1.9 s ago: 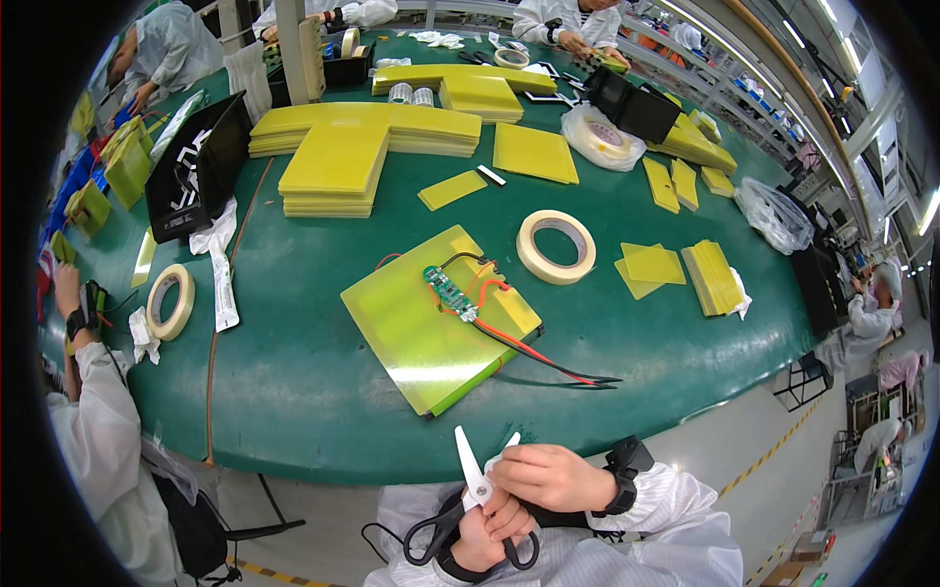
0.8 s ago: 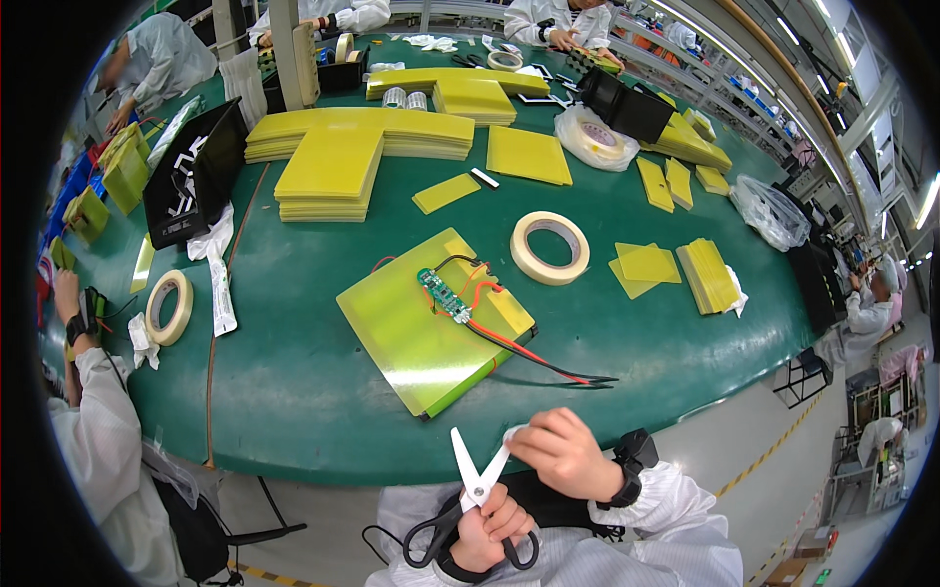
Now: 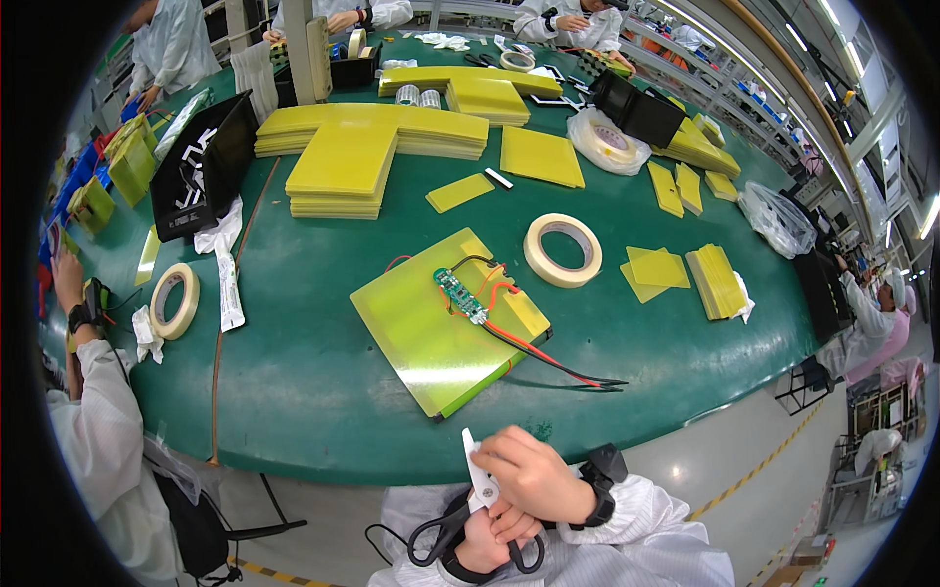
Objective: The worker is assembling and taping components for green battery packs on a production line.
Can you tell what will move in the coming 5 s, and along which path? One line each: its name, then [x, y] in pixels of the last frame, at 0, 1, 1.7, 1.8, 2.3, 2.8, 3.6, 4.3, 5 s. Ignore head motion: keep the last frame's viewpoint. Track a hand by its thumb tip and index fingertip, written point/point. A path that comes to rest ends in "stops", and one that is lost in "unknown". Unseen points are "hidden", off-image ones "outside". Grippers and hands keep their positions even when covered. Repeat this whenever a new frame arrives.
black-handled scissors with white blades: [485, 493] [484, 498] [483, 493] [482, 493] [481, 492] [532, 528] [592, 530] [389, 388] [523, 385]
small white wipe: hidden hidden [523, 439] [523, 438] [522, 434] [603, 443] [735, 391] [610, 198] [604, 177]
left hand: [487, 482]/[488, 516] [490, 491]/[485, 519] [485, 481]/[486, 515] [485, 482]/[485, 515] [487, 483]/[483, 512] [527, 501]/[524, 530] [585, 531]/[570, 541] [383, 403]/[409, 401] [520, 398]/[528, 388]
right hand: [499, 474]/[479, 458] [507, 500]/[495, 482] [535, 474]/[523, 453] [535, 474]/[523, 453] [539, 458]/[522, 443] [604, 439]/[605, 430] [739, 387]/[749, 375] [620, 198]/[622, 186] [542, 450]/[578, 377]

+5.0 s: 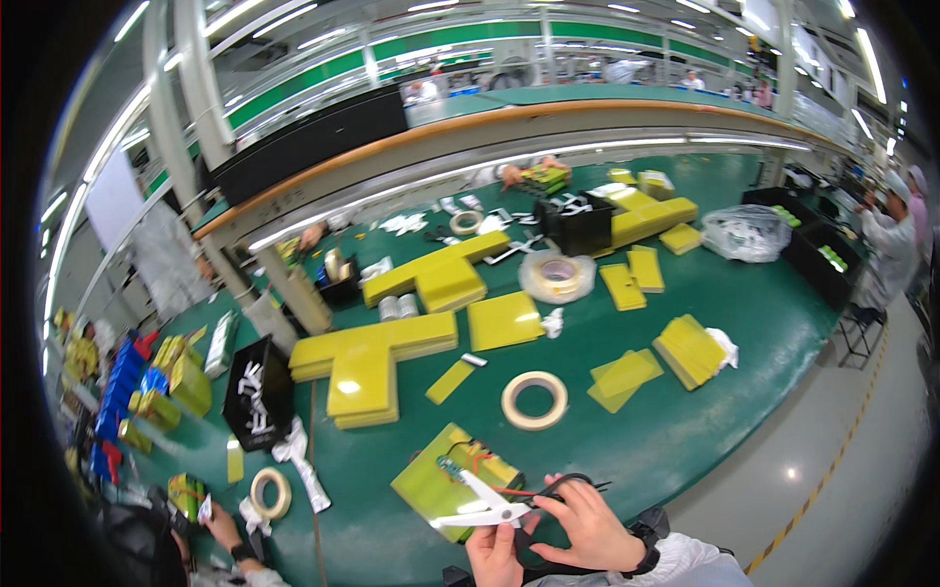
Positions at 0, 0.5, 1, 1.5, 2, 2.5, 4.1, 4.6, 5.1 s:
black-handled scissors with white blades: [507, 512] [597, 482] [640, 444] [638, 413] [622, 420] [586, 481] [385, 557] [370, 538] [307, 492]
roll of clear yellowish tape: [269, 493] [269, 493] [269, 493] [269, 493] [275, 499] [307, 534] outside outside outside
large crumpled white tissue: [253, 518] [253, 518] [253, 518] [253, 518] [253, 518] [337, 534] [368, 586] [361, 557] [305, 505]
left hand: [508, 520]/[515, 512] outside/[340, 547] outside/[308, 559] [316, 527]/[304, 514] [295, 526]/[284, 516] [327, 564]/[327, 556] outside outside outside
right hand: [535, 548]/[537, 502] [598, 519]/[575, 496] [655, 465]/[624, 451] [630, 438]/[614, 412] [611, 443]/[606, 425] [571, 507]/[568, 494] outside/[377, 566] [362, 568]/[367, 545] [309, 522]/[303, 498]

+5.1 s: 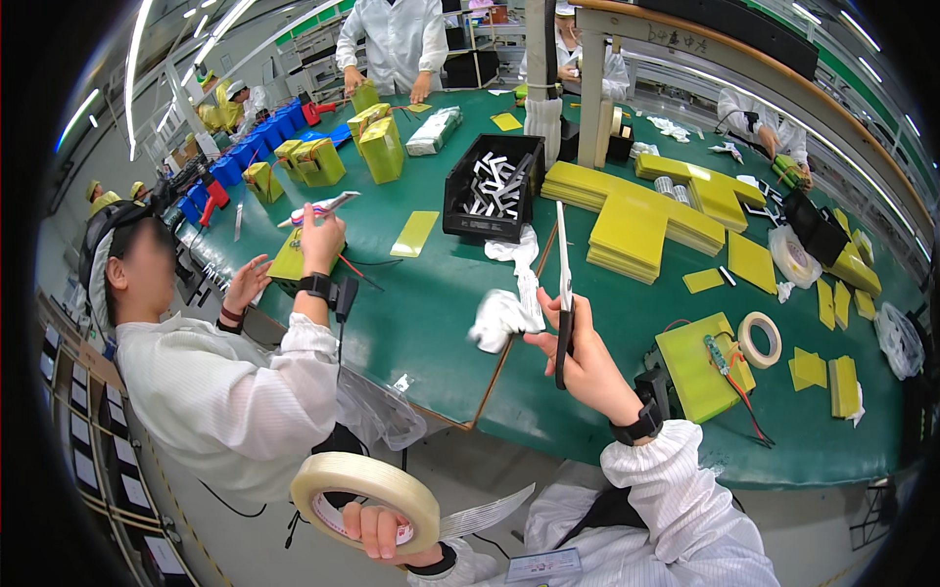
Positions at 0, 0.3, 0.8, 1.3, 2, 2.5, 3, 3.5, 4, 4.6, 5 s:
black-handled scissors with white blades: [566, 301] [605, 317] [591, 418] [562, 417] [482, 403] [490, 393] [580, 492] [561, 472] [549, 467] [545, 466] [544, 478]
roll of clear yellowish tape: [366, 503] [395, 500] [461, 510] [477, 510] [466, 500] [471, 500] [471, 498] [469, 499] [467, 500] [461, 506] [456, 511]
left hand: [338, 524]/[351, 534] [354, 547]/[375, 540] [431, 541]/[426, 513] [440, 536]/[431, 525] [446, 518]/[443, 512] [454, 516]/[451, 511] [454, 524]/[448, 509] unknown
right hand: [541, 337]/[550, 306] [571, 359]/[586, 331] [564, 478]/[587, 432] [545, 451]/[564, 423] [506, 420]/[501, 395] [515, 415]/[511, 388] [594, 529]/[587, 496] [575, 503]/[583, 481] [557, 498]/[584, 481] [556, 494]/[581, 480] [562, 506]/[575, 482]

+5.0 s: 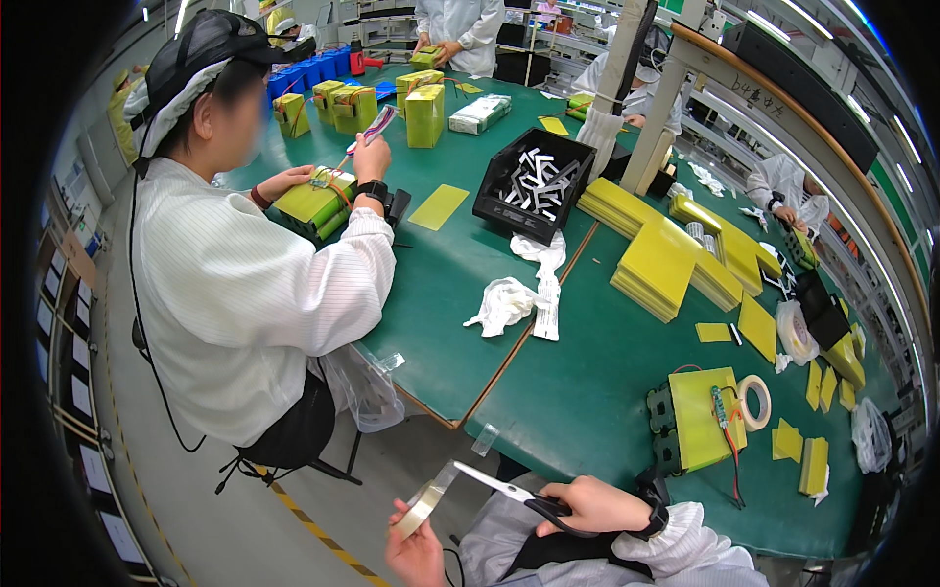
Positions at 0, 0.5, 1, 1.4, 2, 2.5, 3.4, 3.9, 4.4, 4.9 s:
black-handled scissors with white blades: [521, 496] [532, 435] [510, 422] [505, 434] [508, 417] [562, 507] [542, 490] [545, 490] [558, 484] [520, 481]
roll of clear yellowish tape: [419, 511] [468, 504] [465, 496] [463, 497] [463, 494] [465, 493] [464, 495] [466, 495] [461, 511] [490, 519]
left hand: [394, 533]/[391, 517] [427, 532]/[429, 513] [439, 523]/[444, 496] [440, 522]/[440, 512] [443, 519]/[443, 512] [435, 520]/[441, 501] [434, 519]/[439, 509] [435, 519]/[441, 509] [427, 548]/[433, 526] [457, 542]/[475, 528]
right hand: [536, 529]/[551, 506] [512, 472]/[534, 446] [507, 439]/[529, 423] [515, 451]/[524, 428] [516, 437]/[529, 412] [576, 540]/[585, 509] [553, 529]/[571, 506] [554, 530]/[575, 507] [534, 519]/[549, 480] [513, 502]/[526, 471]

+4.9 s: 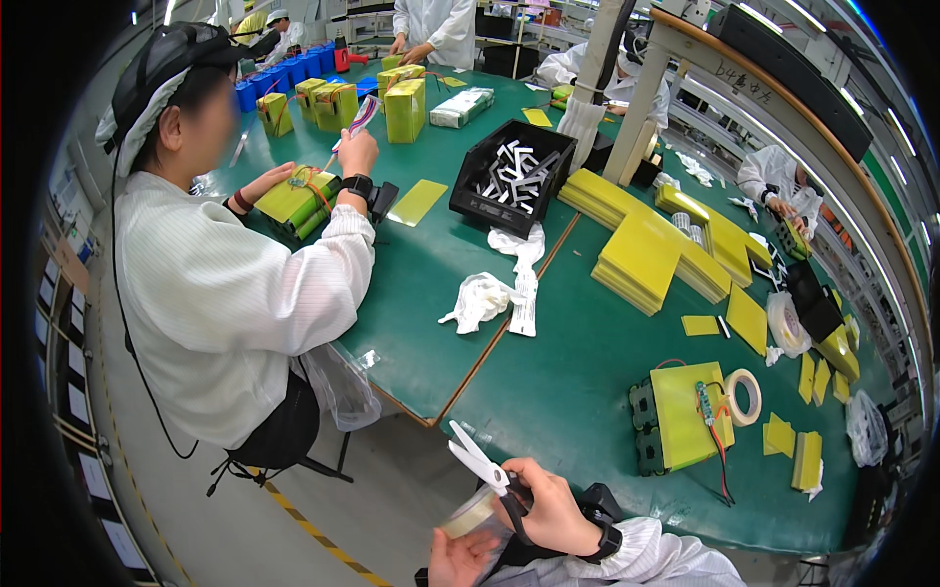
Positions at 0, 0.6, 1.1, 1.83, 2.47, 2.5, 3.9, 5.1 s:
black-handled scissors with white blades: [498, 480] [506, 459] [498, 421] [527, 467] [548, 500] [547, 500] [543, 496] [512, 462]
roll of clear yellowish tape: [473, 517] [475, 520] [466, 506] [463, 501] [464, 505] [464, 505] [458, 501] [487, 523]
left hand: [440, 540]/[458, 526] [478, 546]/[472, 535] [474, 510]/[471, 506] [470, 508]/[471, 502] [466, 513]/[470, 507] [466, 512]/[470, 507] [460, 505]/[463, 501] [487, 532]/[487, 519]
right hand: [492, 501]/[503, 469] [497, 484]/[507, 452] [516, 445]/[520, 419] [534, 496]/[553, 463] [561, 536]/[577, 505] [559, 535]/[577, 506] [561, 538]/[571, 511] [522, 490]/[532, 458]

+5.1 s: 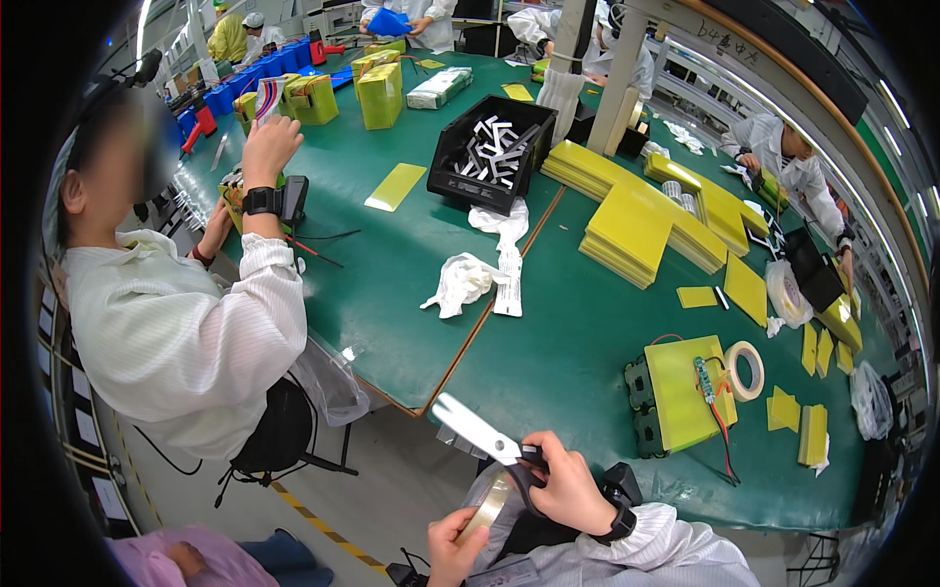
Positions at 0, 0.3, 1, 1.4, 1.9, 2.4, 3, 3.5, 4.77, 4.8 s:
black-handled scissors with white blades: [505, 451] [497, 450] [498, 413] [520, 409] [568, 497] [558, 494] [551, 491] [553, 463] [513, 452] [517, 446]
roll of clear yellowish tape: [485, 514] [483, 505] [478, 499] [479, 498] [482, 494] [481, 495] [480, 496] [490, 515] [498, 507] [499, 507]
left hand: [484, 524]/[484, 509] [489, 513]/[489, 506] [488, 496]/[485, 494] [491, 493]/[486, 491] [491, 496]/[488, 493] [489, 495]/[487, 491] [488, 496]/[487, 494] [493, 529]/[494, 515] [500, 514]/[497, 511] [501, 515]/[498, 514]
right hand: [517, 479]/[526, 445] [521, 478]/[520, 441] [515, 438]/[524, 410] [523, 443]/[546, 410] [579, 532]/[604, 510] [570, 527]/[592, 507] [564, 527]/[577, 506] [531, 502]/[556, 463] [527, 472]/[539, 445] [527, 467]/[542, 441]

